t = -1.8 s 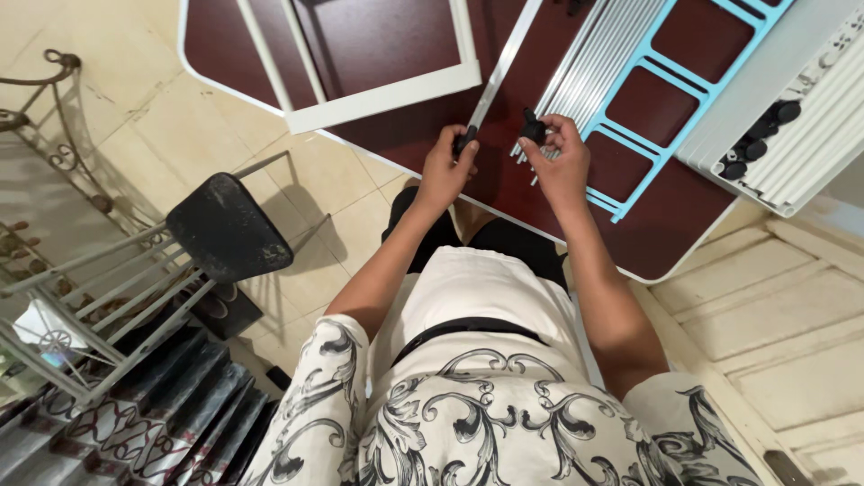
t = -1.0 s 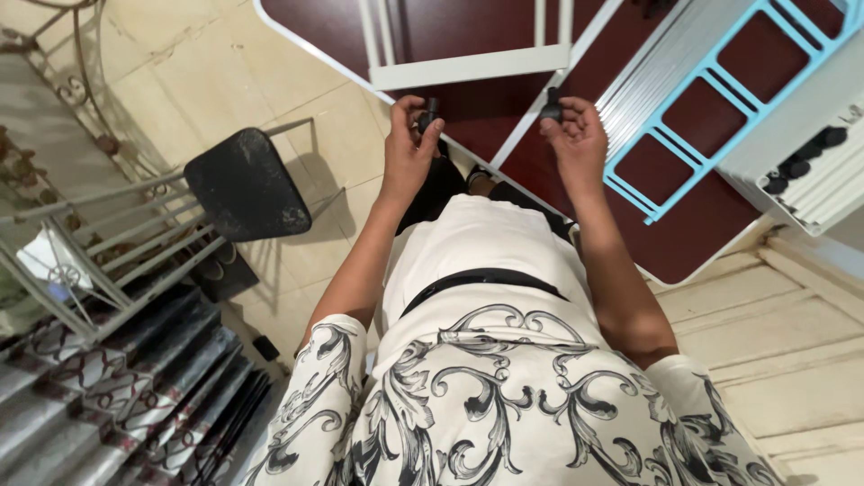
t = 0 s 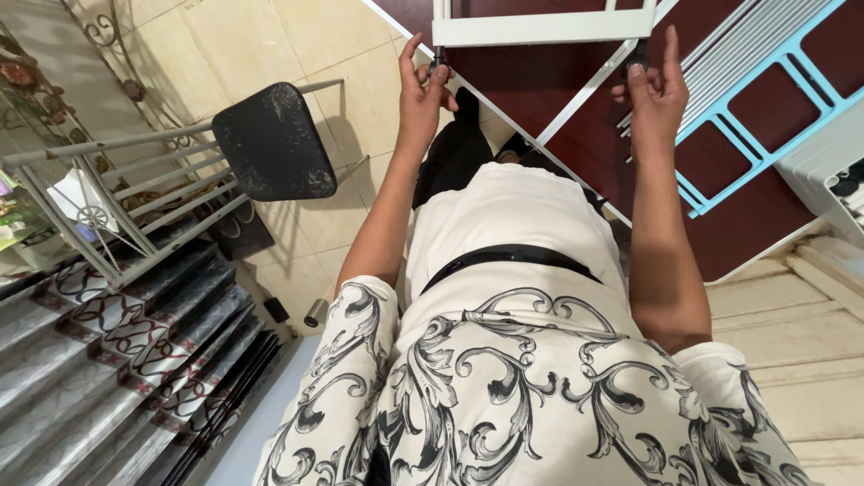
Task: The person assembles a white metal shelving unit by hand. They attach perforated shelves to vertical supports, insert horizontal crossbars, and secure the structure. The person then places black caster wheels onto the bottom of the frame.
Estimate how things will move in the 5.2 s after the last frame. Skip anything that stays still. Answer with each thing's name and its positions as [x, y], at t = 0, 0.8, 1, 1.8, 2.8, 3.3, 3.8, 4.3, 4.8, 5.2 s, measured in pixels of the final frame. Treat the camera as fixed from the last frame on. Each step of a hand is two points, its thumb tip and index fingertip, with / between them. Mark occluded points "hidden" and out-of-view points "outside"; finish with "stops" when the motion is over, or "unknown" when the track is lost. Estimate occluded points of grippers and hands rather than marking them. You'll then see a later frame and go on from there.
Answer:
black caster wheel: [636, 62] [635, 67] [640, 66] [638, 72] [638, 75] [634, 73] [626, 71] [624, 80] stops
white shelving frame: [541, 28] [534, 37] [538, 36] [539, 44] [549, 46] [550, 43] [544, 40] [542, 48] stops
left hand: [445, 66]/[418, 35] [448, 63]/[427, 32] [451, 64]/[431, 31] [459, 74]/[436, 32] [449, 94]/[453, 35] [452, 85]/[460, 22] [447, 83]/[456, 24] [445, 87]/[455, 30] stops
right hand: [632, 69]/[674, 29] [630, 73]/[673, 32] [632, 74]/[673, 29] [640, 90]/[658, 23] [642, 87]/[657, 26] [641, 86]/[653, 26] [636, 87]/[649, 35] [637, 90]/[653, 53] [640, 93]/[650, 46] [639, 95]/[644, 42]

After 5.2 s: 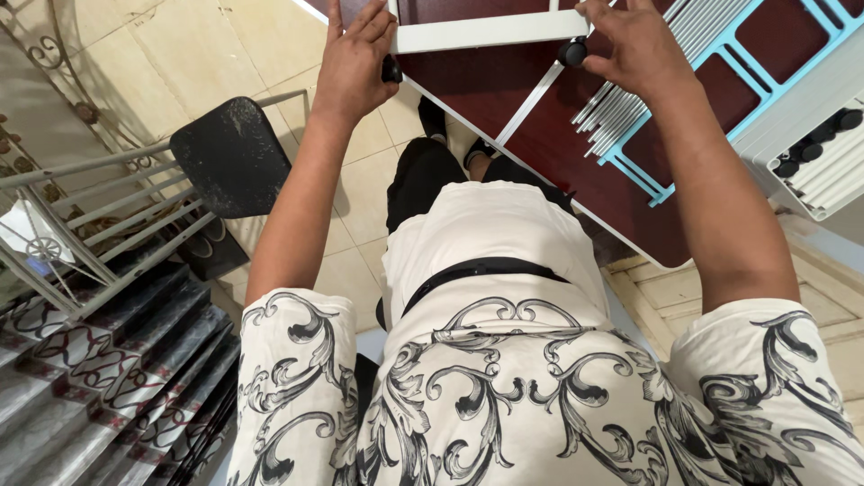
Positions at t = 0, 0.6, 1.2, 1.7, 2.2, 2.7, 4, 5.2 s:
black caster wheel: [390, 69] [398, 61] [440, 72] [454, 81] stops
black caster wheel: [571, 53] [577, 50] [618, 54] [631, 59] [631, 47] [632, 51] [634, 55] [629, 65]
white shelving frame: [489, 31] [490, 24] [529, 31] [550, 40] [547, 31] [546, 35] [549, 36] [542, 43]
left hand: [391, 82]/[392, 22] [402, 75]/[400, 12] [440, 85]/[437, 23] [459, 92]/[456, 21] [446, 94]/[441, 32] [449, 110]/[444, 34] [450, 101]/[445, 38] [445, 94]/[440, 37]
right hand: [587, 67]/[584, 12] [567, 74]/[582, 9] [503, 89]/[514, 42] [462, 98]/[470, 35] [454, 97]/[464, 26] [458, 96]/[464, 38] [460, 91]/[462, 40] [464, 96]/[464, 29]

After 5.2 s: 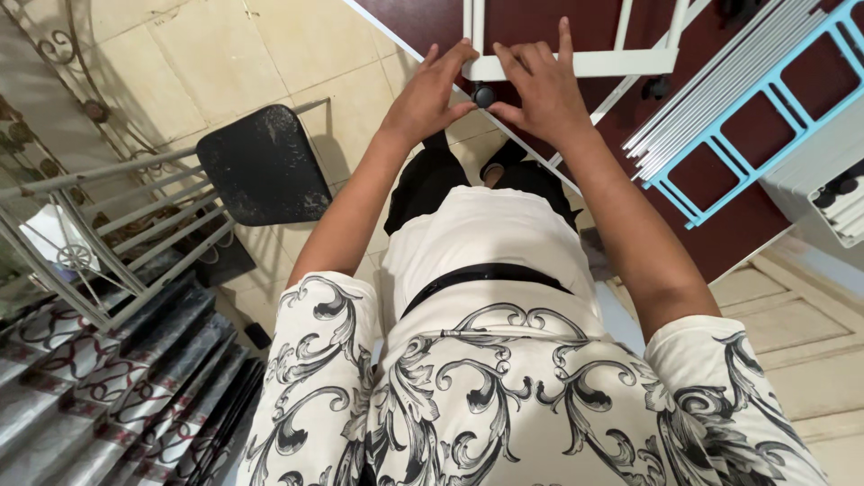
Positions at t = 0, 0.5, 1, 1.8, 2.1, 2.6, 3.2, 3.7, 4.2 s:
black caster wheel: [483, 96] [480, 103] [475, 104] [442, 87] [429, 80] [415, 75] [413, 74] [414, 72] [396, 73]
black caster wheel: [656, 88] [651, 92] [645, 90] [639, 61] [621, 55] [606, 56] [605, 53] [606, 53] [582, 41]
white shelving frame: [572, 63] [570, 68] [566, 68] [545, 43] [525, 40] [507, 37] [504, 38] [506, 35] [485, 30]
left hand: [475, 107]/[475, 54] [472, 111]/[467, 67] [468, 112]/[462, 70] [513, 83]/[523, 39] [563, 80]/[576, 18] [592, 71]/[596, 8] [591, 70]/[589, 18] [594, 67]/[593, 12] [568, 31]/outside
right hand: [493, 110]/[498, 47] [489, 113]/[494, 62] [488, 115]/[490, 63] [607, 87]/[647, 30] [617, 76]/[658, 3] [609, 70]/[618, 5] [605, 71]/[614, 6] [605, 70]/[615, 7] [626, 66]/[635, 29]

